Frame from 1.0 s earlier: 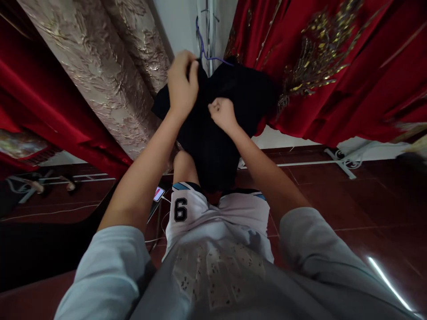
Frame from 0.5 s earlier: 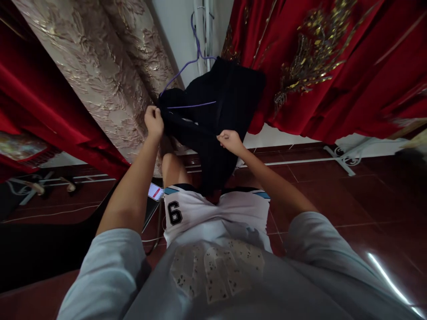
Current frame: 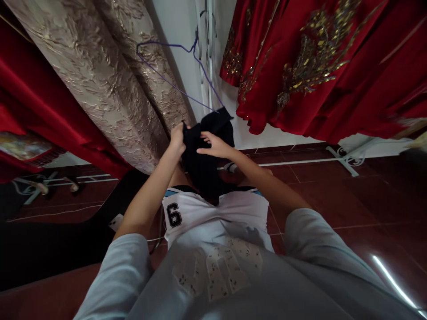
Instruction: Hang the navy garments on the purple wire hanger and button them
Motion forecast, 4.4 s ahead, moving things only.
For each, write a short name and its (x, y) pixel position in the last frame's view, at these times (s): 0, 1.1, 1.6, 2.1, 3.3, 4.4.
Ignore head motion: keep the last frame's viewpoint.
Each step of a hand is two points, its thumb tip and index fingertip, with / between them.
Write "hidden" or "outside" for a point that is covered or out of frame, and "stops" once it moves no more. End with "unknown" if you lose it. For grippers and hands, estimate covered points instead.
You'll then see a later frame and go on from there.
navy garment: (210, 153) (200, 134) (213, 123) (212, 121) (202, 123) (213, 122)
purple wire hanger: (187, 69) (212, 69) (201, 62) (203, 57) (225, 56) (212, 69)
left hand: (191, 117)/(193, 128) (166, 99)/(164, 98) (158, 86)/(167, 79) (164, 74)/(162, 79) (166, 112)/(184, 118) unknown
right hand: (198, 150)/(198, 137) (227, 94)/(233, 99) (266, 64)/(261, 77) unknown

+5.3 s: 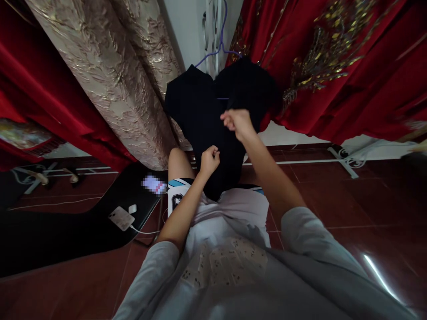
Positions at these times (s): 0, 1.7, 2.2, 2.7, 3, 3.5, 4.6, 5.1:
navy garment: (215, 120) (221, 139) (225, 153) (228, 152) (210, 142) (210, 136) (221, 120) (218, 119)
purple wire hanger: (220, 59) (220, 59) (220, 59) (220, 59) (220, 59) (226, 65) (217, 51) (214, 50)
left hand: (219, 152)/(218, 154) (217, 98)/(217, 105) (217, 146)/(212, 149) (203, 159)/(205, 158) (180, 133)/(182, 117) (176, 99)/(171, 104) (191, 66)/(193, 68) (181, 66)/(190, 62)
right hand: (225, 111)/(222, 118) (214, 104)/(215, 111) (224, 102)/(228, 111) (222, 122)/(223, 111) (217, 96)/(218, 95) (232, 111)/(236, 107) (277, 84)/(273, 74) unknown

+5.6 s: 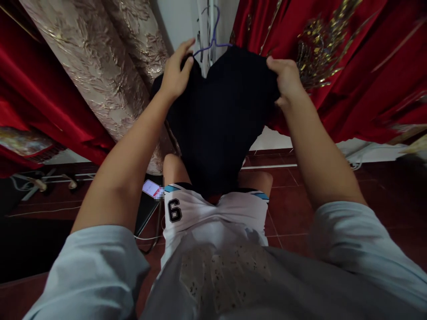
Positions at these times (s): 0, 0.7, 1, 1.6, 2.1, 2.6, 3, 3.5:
navy garment: (215, 117) (192, 149) (204, 129) (211, 123) (217, 116) (214, 116) (216, 120) (217, 126)
purple wire hanger: (213, 47) (183, 105) (191, 66) (205, 66) stops
left hand: (188, 60)/(191, 44) (192, 95)/(188, 86) (178, 63)/(174, 44) (190, 126)/(199, 109) (208, 135)/(211, 130) (205, 132)/(204, 124) (211, 147)/(210, 149) (212, 122)/(216, 116)

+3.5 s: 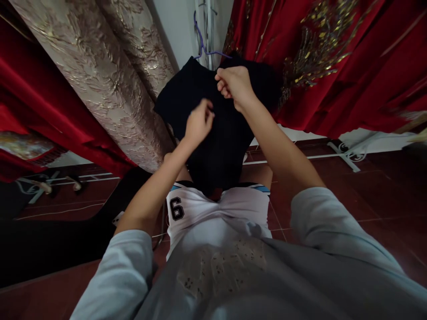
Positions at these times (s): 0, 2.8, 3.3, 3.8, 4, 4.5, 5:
navy garment: (217, 120) (213, 115) (218, 100) (213, 111) (215, 108) (201, 148) (202, 119)
purple wire hanger: (205, 53) (199, 51) (192, 33) (188, 47) (189, 45) (175, 76) (226, 53)
left hand: (212, 116)/(215, 110) (174, 74)/(178, 62) (171, 57)/(168, 69) (166, 76)/(174, 66) (171, 73)/(177, 65) (190, 92)/(191, 84) (174, 90)/(185, 96)

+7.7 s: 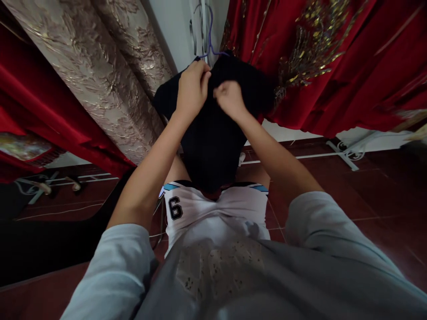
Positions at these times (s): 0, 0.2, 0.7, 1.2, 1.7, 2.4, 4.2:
navy garment: (213, 120) (212, 116) (214, 114) (210, 130) (217, 153) (213, 145) (213, 115)
left hand: (201, 68)/(205, 69) (156, 93)/(159, 96) (170, 89)/(164, 89) (170, 106)/(167, 112) (217, 113)/(219, 118) (190, 152)/(183, 153) (165, 74)/(167, 76)

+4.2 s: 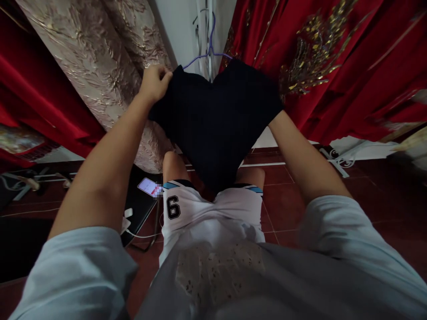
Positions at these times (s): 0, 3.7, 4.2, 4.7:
right hand: (264, 72)/(254, 101) (269, 78)/(270, 75) (263, 84)/(258, 86) (260, 90)/(263, 91)

